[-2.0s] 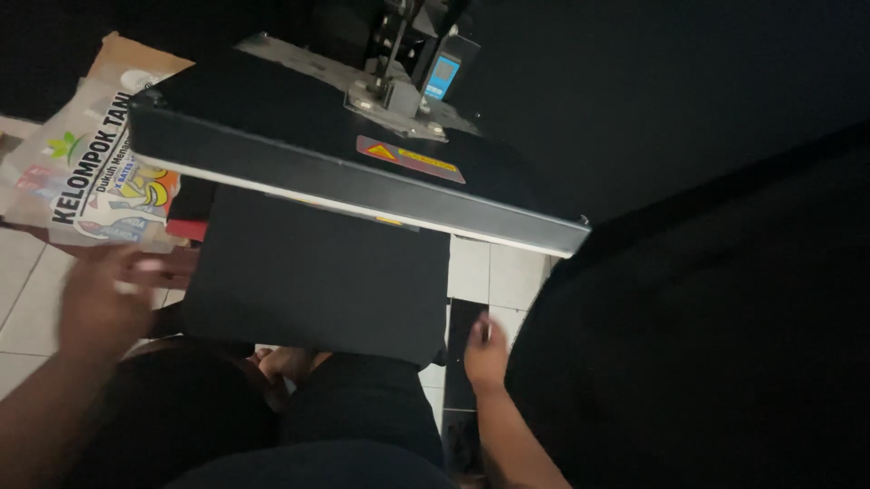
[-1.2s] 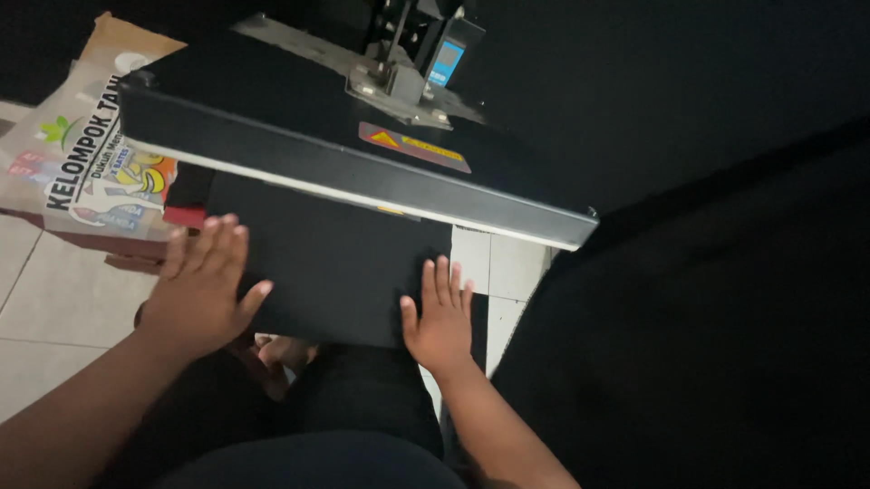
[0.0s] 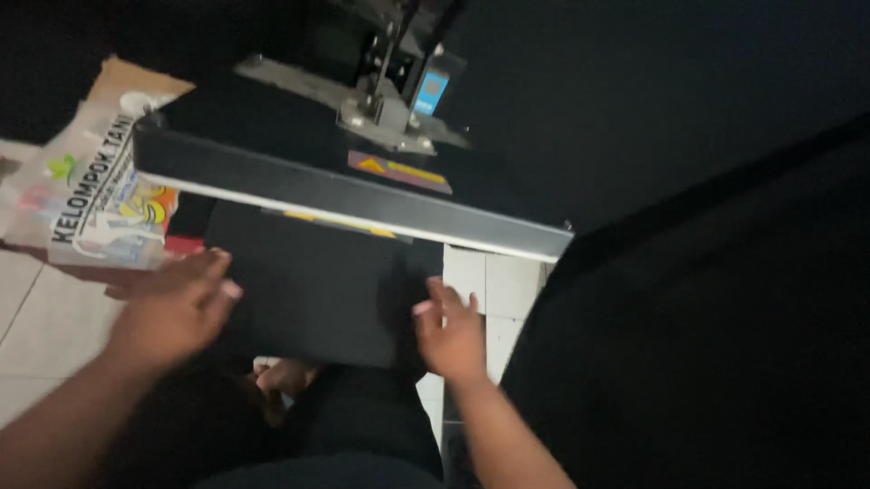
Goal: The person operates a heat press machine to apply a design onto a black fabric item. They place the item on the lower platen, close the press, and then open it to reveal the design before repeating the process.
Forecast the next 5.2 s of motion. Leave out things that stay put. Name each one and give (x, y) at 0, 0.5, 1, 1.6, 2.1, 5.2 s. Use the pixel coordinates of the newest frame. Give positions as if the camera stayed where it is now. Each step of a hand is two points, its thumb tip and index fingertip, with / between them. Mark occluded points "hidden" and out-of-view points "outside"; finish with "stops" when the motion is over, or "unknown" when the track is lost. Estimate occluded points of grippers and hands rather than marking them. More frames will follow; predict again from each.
black heat press lid with handle: (356, 160) (363, 150) (337, 218) (331, 219) (330, 220) (323, 231)
left hand: (233, 293)/(225, 254) (111, 144)/(156, 82) (188, 229)/(126, 284) (186, 280)/(155, 327) (185, 284)/(152, 306) (278, 288)/(272, 236)
right hand: (424, 309)/(425, 289) (567, 201)/(567, 262) (494, 296)/(504, 309) (450, 323)/(459, 337) (446, 326)/(455, 336) unknown

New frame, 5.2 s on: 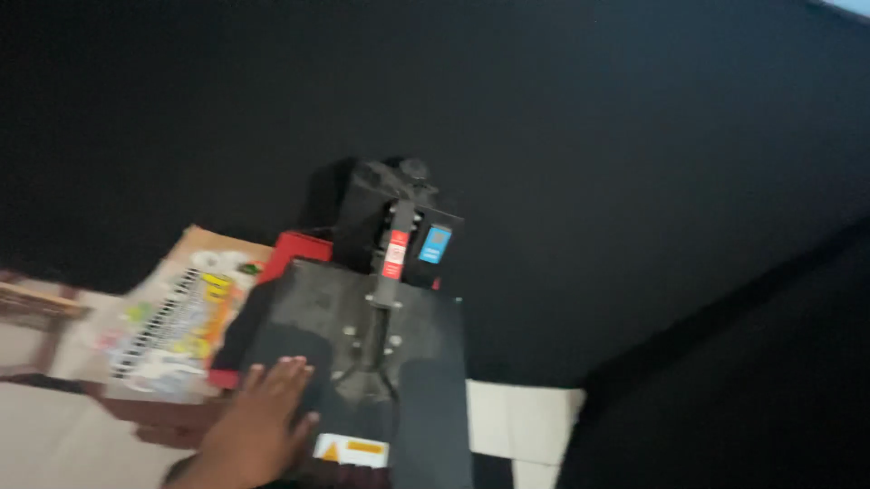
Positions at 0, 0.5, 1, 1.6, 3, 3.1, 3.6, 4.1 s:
left hand: (311, 419)/(309, 370) (309, 413)/(303, 366) (310, 411)/(303, 363) (318, 397)/(309, 354) (317, 401)/(299, 352) (316, 402)/(289, 352) (309, 422)/(290, 371) (309, 422)/(289, 371)

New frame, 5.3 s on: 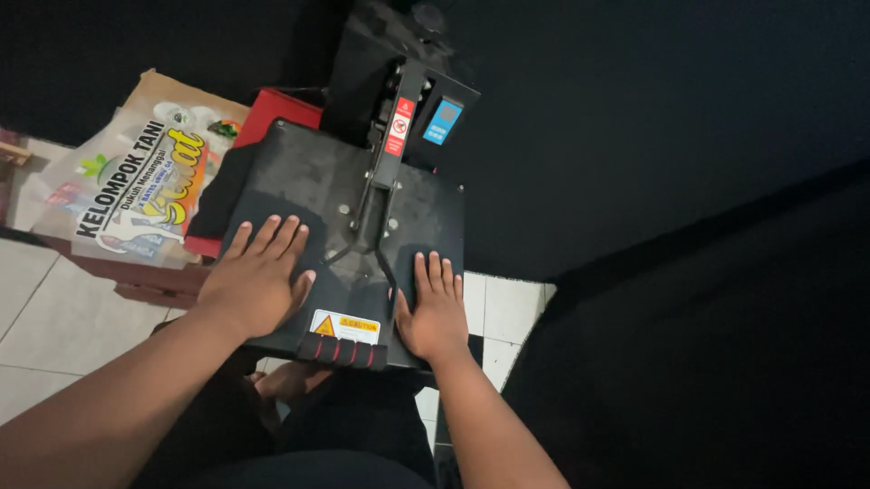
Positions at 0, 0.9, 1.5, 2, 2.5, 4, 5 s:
left hand: (313, 278)/(303, 232) (309, 274)/(302, 229) (301, 287)/(294, 237) (302, 289)/(287, 232) (301, 288)/(287, 233) (273, 292)/(290, 279) (209, 293)/(236, 281)
right hand: (396, 293)/(421, 259) (310, 380)/(354, 355) (339, 359)/(351, 344) (340, 355)/(355, 346) (338, 355)/(353, 345) (460, 356)/(448, 337) (481, 343)/(470, 341)

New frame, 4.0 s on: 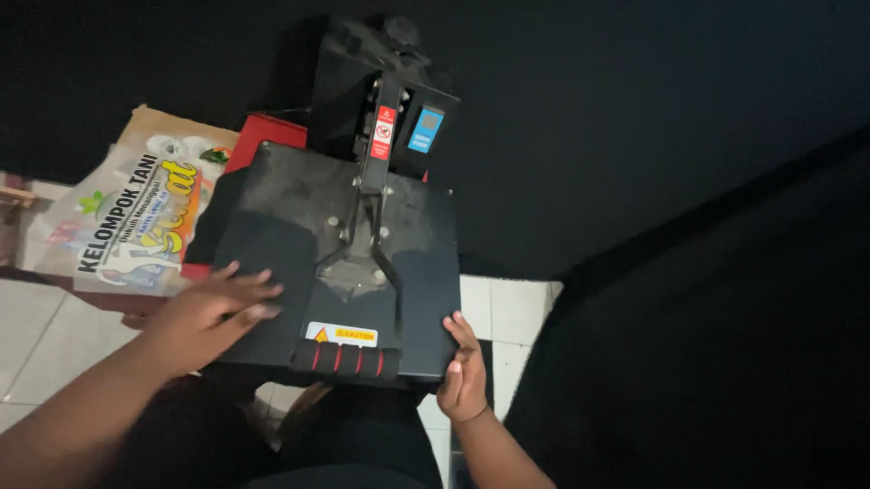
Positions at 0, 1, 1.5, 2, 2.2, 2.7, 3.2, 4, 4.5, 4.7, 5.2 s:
black heat press lid with handle: (340, 261) (342, 260) (366, 201) (353, 200) stops
black shirt with printed design: (215, 220) (215, 220) (215, 220) (215, 220) (330, 311) (330, 313) (325, 316) (324, 318) (324, 318) (316, 319) (312, 317)
left hand: (264, 315)/(281, 301) (198, 321)/(225, 307) (170, 175)/(218, 179) (169, 246)/(180, 226) (286, 298)/(272, 256) (289, 302)/(276, 263) (286, 305)/(275, 270) (284, 303)/(269, 269) (267, 294)/(246, 251) (198, 258)/(187, 274) (190, 245)/(182, 252)
right hand: (456, 364)/(444, 346) (475, 350)/(465, 348) (549, 250)/(519, 249) (533, 289)/(532, 275) (402, 305)/(414, 272) (386, 312)/(394, 281) (385, 316)/(393, 284) (384, 317)/(399, 286) (408, 308)/(430, 278) (459, 299)/(454, 303) (468, 289)/(447, 293)

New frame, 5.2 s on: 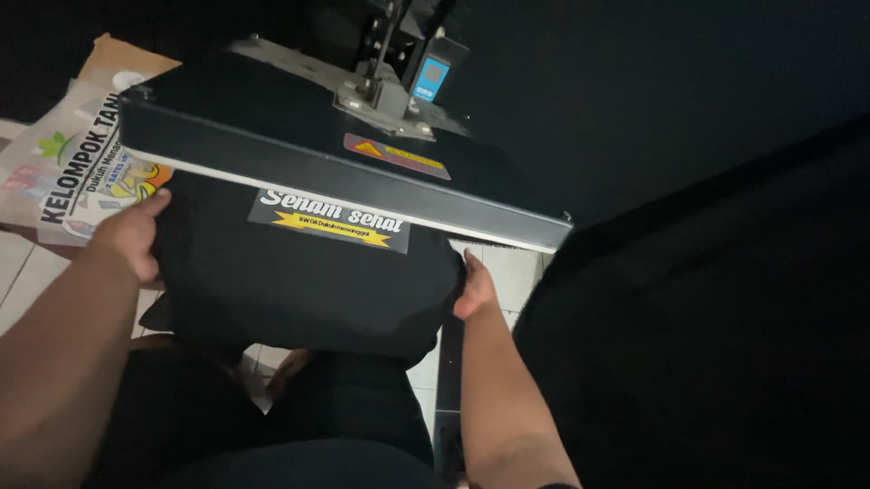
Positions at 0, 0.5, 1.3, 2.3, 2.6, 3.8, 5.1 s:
black heat press lid with handle: (348, 145) (348, 145) (348, 145) (348, 145) (348, 145) (361, 149) (336, 220)
black shirt with printed design: (306, 272) (312, 275) (196, 172) stops
left hand: (174, 191)/(165, 199) (165, 217)/(170, 223) (243, 277)/(237, 245) (279, 264)/(260, 223) (280, 264)/(261, 225) (147, 65)/(157, 106) (206, 272)/(167, 291)
right hand: (465, 250)/(443, 254) (459, 274)/(437, 276) (426, 297)/(439, 271) (385, 280)/(408, 247) (386, 280)/(408, 248) (570, 200)/(537, 207) (448, 322)/(457, 330)

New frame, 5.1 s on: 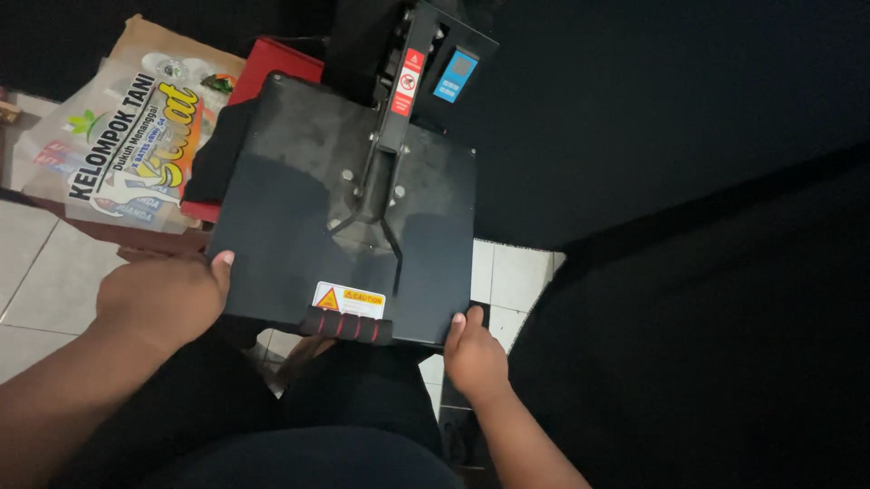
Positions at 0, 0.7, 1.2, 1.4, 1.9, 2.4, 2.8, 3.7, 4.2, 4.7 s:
left hand: (220, 256)/(180, 271) (313, 238)/(299, 188) (317, 246)/(303, 194) (315, 246)/(298, 186) (321, 252)/(310, 199) (317, 241)/(307, 181) (323, 249)/(315, 199) (322, 249)/(315, 201) (318, 242)/(314, 185) (320, 251)/(316, 193)
right hand: (456, 320)/(465, 328) (401, 267)/(417, 227) (398, 270)/(414, 229) (398, 271)/(428, 224) (394, 270)/(412, 231) (400, 269)/(430, 221) (392, 268)/(410, 229) (394, 268)/(409, 228) (397, 268)/(424, 219) (392, 270)/(417, 224)

